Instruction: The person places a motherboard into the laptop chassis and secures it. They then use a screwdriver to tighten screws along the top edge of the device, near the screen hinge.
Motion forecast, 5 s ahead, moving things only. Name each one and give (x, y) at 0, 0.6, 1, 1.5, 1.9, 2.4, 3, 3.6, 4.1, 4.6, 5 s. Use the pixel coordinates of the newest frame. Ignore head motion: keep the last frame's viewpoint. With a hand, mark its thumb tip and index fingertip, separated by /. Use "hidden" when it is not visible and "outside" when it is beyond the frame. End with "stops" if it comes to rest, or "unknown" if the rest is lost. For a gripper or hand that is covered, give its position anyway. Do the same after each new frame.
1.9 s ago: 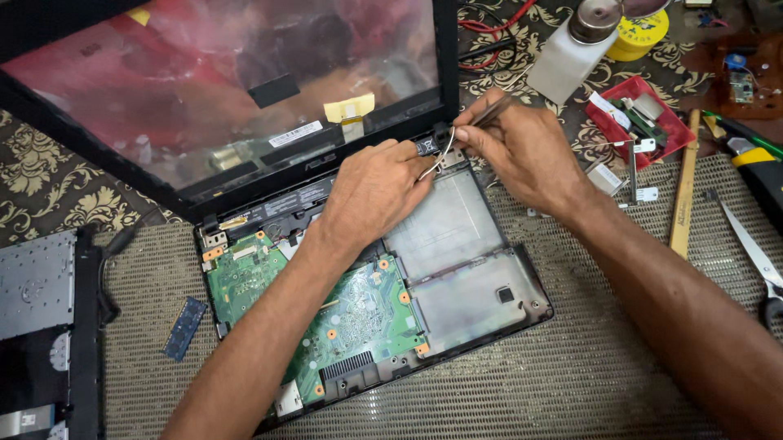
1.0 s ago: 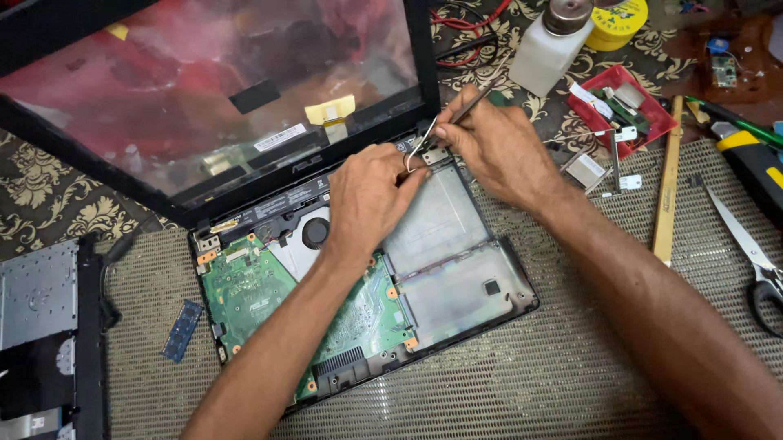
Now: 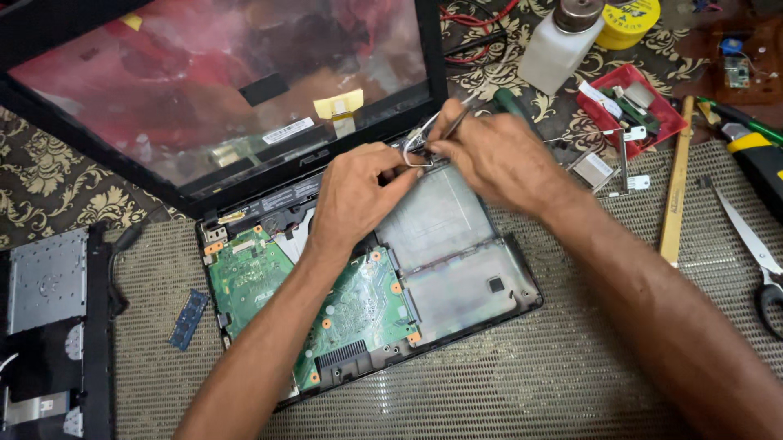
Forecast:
metal tweezers: (454, 123) (469, 119) (465, 115) (468, 113) (463, 119) (480, 92) (437, 129) (432, 125) (497, 76) (450, 134) (447, 135)
left hand: (422, 170)/(418, 168) (419, 168)/(421, 167) (418, 172)/(415, 173) (416, 165)/(406, 163) (408, 165)/(420, 165) (408, 159)/(405, 169) (405, 160)/(389, 174) (413, 170)/(399, 172) stops
right hand: (437, 150)/(445, 140) (446, 140)/(449, 131) (439, 139)/(442, 130) (438, 136)/(448, 133) (434, 142)/(447, 138) (463, 99)/(463, 112) (428, 171)/(431, 163) (429, 163)/(428, 160) (496, 87)/(460, 85) (434, 142)/(434, 137) (433, 141)/(433, 136)

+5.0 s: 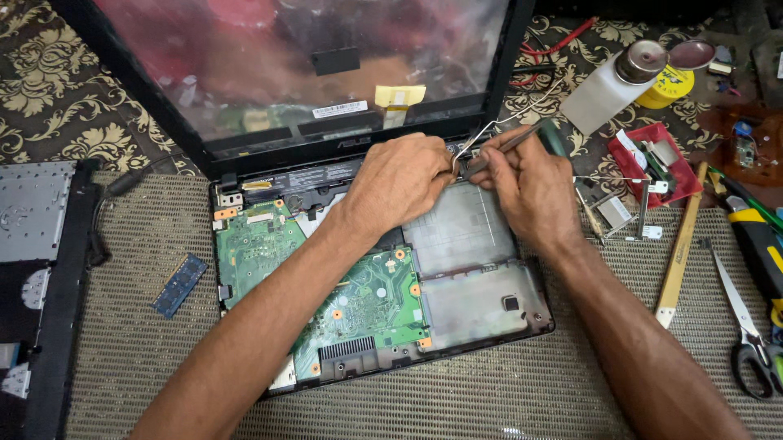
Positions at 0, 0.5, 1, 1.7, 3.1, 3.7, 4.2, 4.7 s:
right hand: (488, 151)/(487, 147) (476, 152)/(479, 152) (479, 158)/(480, 156) (481, 162)/(476, 159) (477, 151)/(478, 147) (477, 151)/(491, 149) (470, 158)/(482, 158) (479, 149)/(489, 149)

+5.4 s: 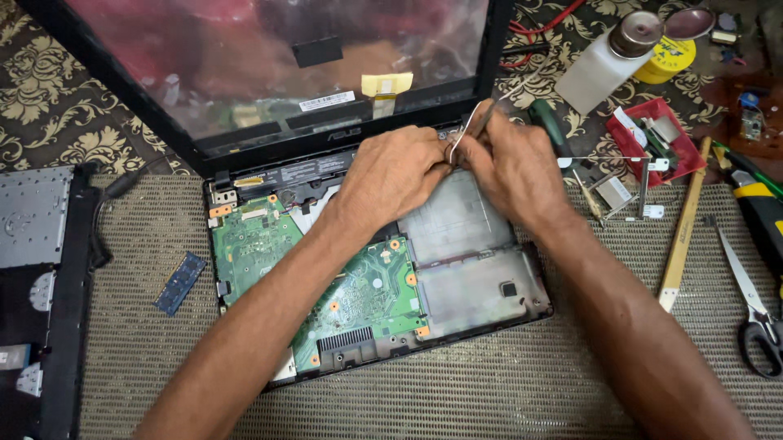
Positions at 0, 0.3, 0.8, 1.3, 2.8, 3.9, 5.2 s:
metal tweezers: (481, 123) (515, 118) (497, 137) (511, 129) (504, 124) (482, 147) (462, 142)
thin white and black antenna wires: (469, 121) (479, 126) (476, 132) (479, 128) (472, 127) (474, 124) (447, 134)
left hand: (446, 168)/(437, 170) (447, 162)/(437, 169) (447, 163)/(437, 169) (447, 161)/(437, 169) (431, 171)/(420, 169) (427, 168)/(414, 173) (411, 177)/(399, 172)
right hand: (458, 140)/(470, 138) (484, 122)/(492, 126) (468, 149)/(479, 148) (483, 135)/(491, 137) (469, 136)/(475, 135) (451, 160)/(457, 151) (429, 157)/(438, 155)

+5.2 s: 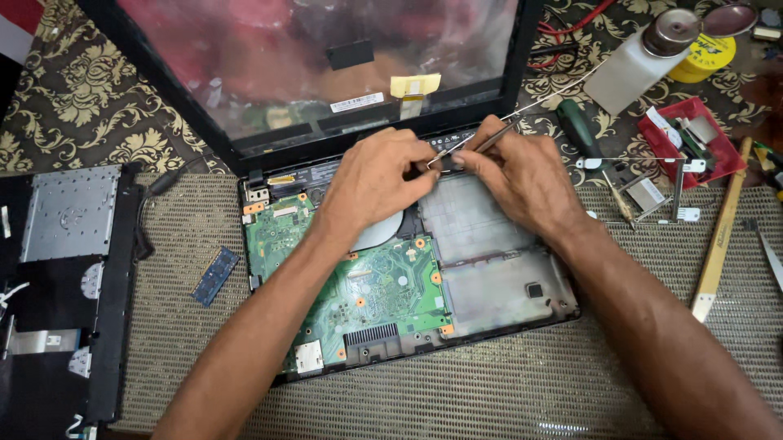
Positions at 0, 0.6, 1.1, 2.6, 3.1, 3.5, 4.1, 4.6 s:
metal tweezers: (489, 142) (497, 152) (492, 151) (478, 143) (497, 140) (513, 138) (480, 155) (471, 174)
thin white and black antenna wires: (475, 134) (408, 166) (375, 192) (389, 221) (387, 223) (387, 216) (383, 221) (388, 232)
left hand: (438, 176)/(425, 171) (411, 152)/(411, 134) (422, 181)/(420, 177) (425, 183)/(410, 191) (420, 186)/(416, 189) (420, 185)/(424, 187) (421, 186)/(410, 192) (421, 186)/(411, 191)
right hand: (456, 157)/(465, 155) (467, 161)/(469, 158) (460, 161)/(462, 156) (447, 155)/(456, 150) (437, 185)/(443, 187) (467, 159)/(471, 143) (442, 162)/(456, 158) (435, 162)/(456, 175)

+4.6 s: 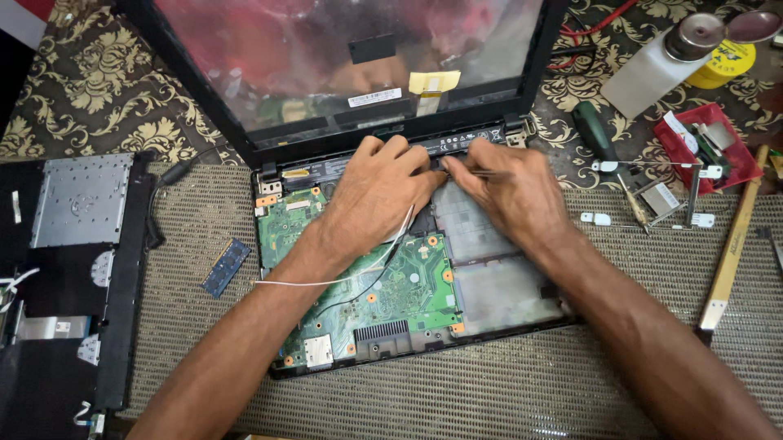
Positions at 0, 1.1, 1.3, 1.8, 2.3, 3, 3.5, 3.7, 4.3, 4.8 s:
metal tweezers: (487, 172) (483, 148) (483, 145) (482, 139) (480, 152) (492, 148) (490, 151) (487, 144) (485, 156) (489, 147)
thin white and black antenna wires: (401, 229) (384, 214) (384, 215) (391, 207) (388, 214) (390, 214) (393, 211) (394, 207) (391, 196) (385, 199)
left hand: (437, 183)/(425, 188) (428, 185)/(429, 182) (429, 185)/(427, 183) (428, 183)/(422, 180) (424, 180)/(415, 185) (426, 175)/(419, 174) (424, 168)/(422, 168) (426, 171)/(422, 168) (434, 176)/(435, 172) (431, 180)/(431, 174)
right hand: (452, 160)/(472, 174) (455, 167)/(454, 158) (445, 173)/(447, 169) (456, 165)/(455, 160) (448, 166)/(446, 157) (460, 166)/(459, 157) (458, 167)/(454, 158) (460, 163)/(456, 154) (456, 170)/(452, 163) (464, 160)/(463, 152)

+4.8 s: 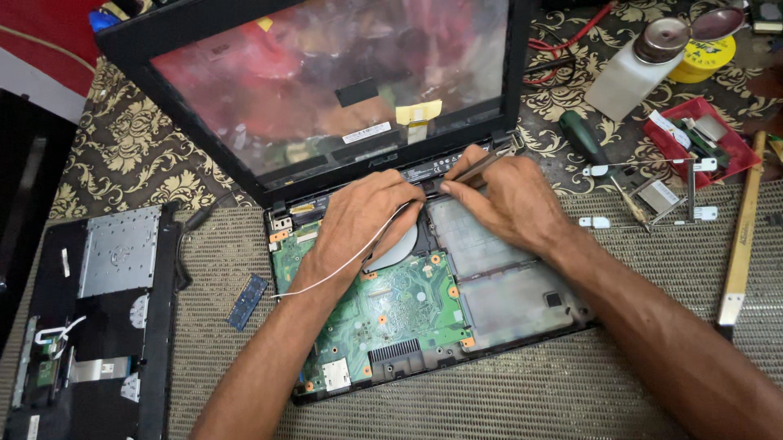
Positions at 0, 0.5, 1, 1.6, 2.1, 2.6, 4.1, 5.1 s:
metal tweezers: (473, 171) (466, 177) (473, 167) (453, 178) (446, 172) (456, 172) (470, 184) (550, 134)
thin white and black antenna wires: (380, 230) (386, 242) (394, 243) (387, 256) (402, 253) (404, 258) (407, 265) (407, 279)
left hand: (421, 208)/(421, 202) (424, 206)/(419, 208) (423, 211)/(430, 204) (385, 231)/(420, 211) (352, 235)/(358, 215) (439, 197)/(438, 192) (437, 197)/(435, 191) (445, 199)/(450, 195)
right hand: (452, 186)/(450, 178) (449, 195)/(449, 184) (480, 188)/(477, 180) (457, 192)/(460, 190) (446, 188)/(466, 185) (465, 184)/(463, 178) (483, 189)/(477, 190) (558, 168)/(548, 91)

